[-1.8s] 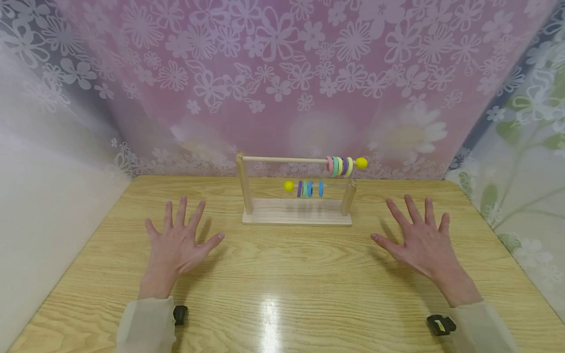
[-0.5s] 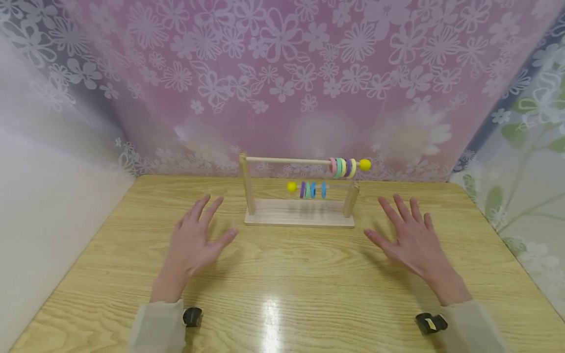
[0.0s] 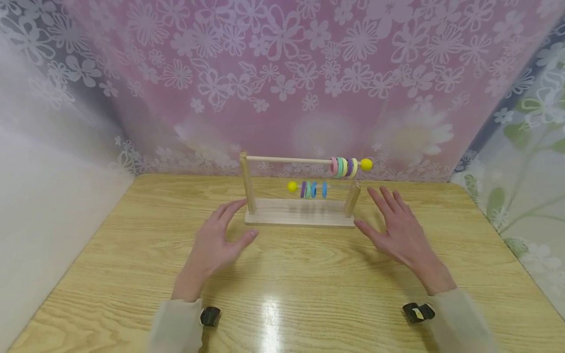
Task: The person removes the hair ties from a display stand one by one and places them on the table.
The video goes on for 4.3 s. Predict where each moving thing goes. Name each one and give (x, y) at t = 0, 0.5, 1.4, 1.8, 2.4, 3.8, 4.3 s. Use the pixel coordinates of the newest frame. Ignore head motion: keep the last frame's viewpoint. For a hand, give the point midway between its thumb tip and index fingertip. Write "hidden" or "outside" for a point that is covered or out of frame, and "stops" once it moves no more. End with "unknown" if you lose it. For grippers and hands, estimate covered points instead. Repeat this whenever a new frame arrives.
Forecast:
left hand: (259, 216) (283, 215) (305, 202) (307, 197) (308, 195) (307, 193) (304, 191)
right hand: (369, 205) (362, 197) (359, 190) (360, 187) stops

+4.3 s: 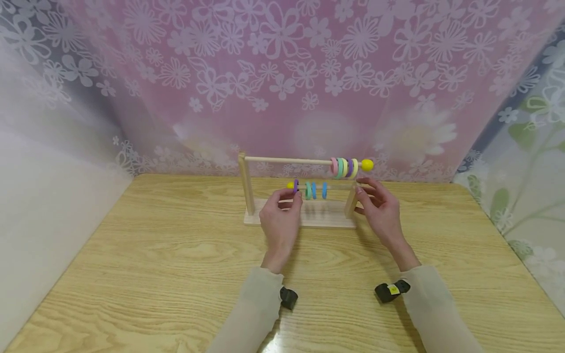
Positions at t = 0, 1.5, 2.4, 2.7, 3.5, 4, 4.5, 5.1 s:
purple hair tie: (297, 186) (282, 191) (277, 202) (276, 206) (272, 219) (267, 226) (266, 234) (264, 237)
left hand: (303, 192) (286, 196) (278, 200) (275, 204) (272, 217) (267, 222) (266, 229) (265, 233)

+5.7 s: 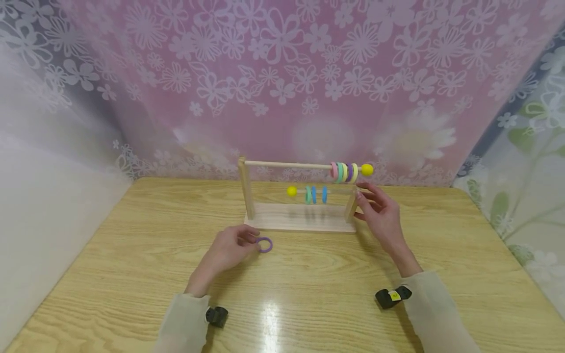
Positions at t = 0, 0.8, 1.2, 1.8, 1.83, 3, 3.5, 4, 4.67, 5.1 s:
left hand: (266, 240) (275, 227) (283, 220) (295, 216) (295, 216) (309, 208) (311, 204) (315, 201) stops

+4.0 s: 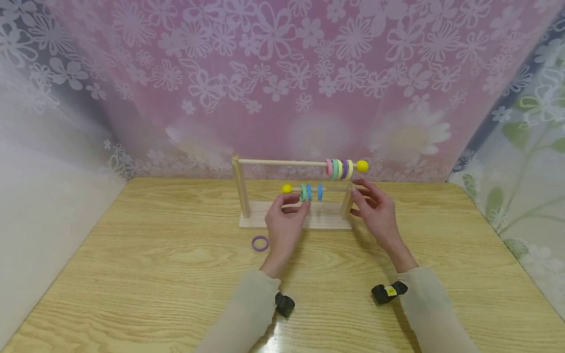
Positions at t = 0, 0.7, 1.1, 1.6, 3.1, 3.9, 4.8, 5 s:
mint green hair tie: (304, 192) (303, 192) (300, 192) (296, 191) (283, 191) (277, 200) (279, 212) (281, 217)
left hand: (311, 199) (310, 198) (308, 198) (306, 198) (289, 196) (277, 200) (277, 210) (279, 214)

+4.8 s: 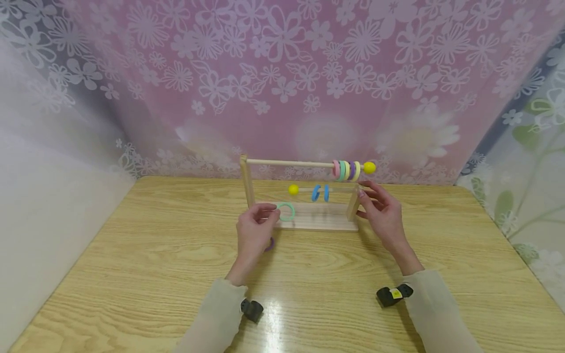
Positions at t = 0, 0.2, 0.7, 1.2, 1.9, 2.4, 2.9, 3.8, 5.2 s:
mint green hair tie: (286, 212) (288, 217) (290, 225) (284, 230) (286, 239) stops
left hand: (284, 210) (286, 213) (288, 221) (284, 225) (286, 234) (288, 232) (286, 228) (299, 204) (322, 204)

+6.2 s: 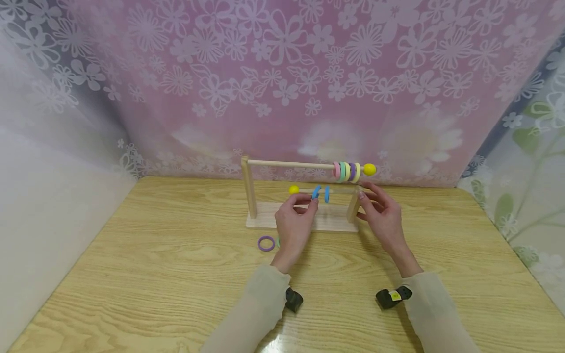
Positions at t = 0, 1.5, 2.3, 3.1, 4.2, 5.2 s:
blue hair tie: (316, 193) (310, 193) (304, 192) (298, 191) (291, 191) (282, 192)
left hand: (321, 198) (317, 198) (312, 197) (306, 198) (295, 196) (287, 196)

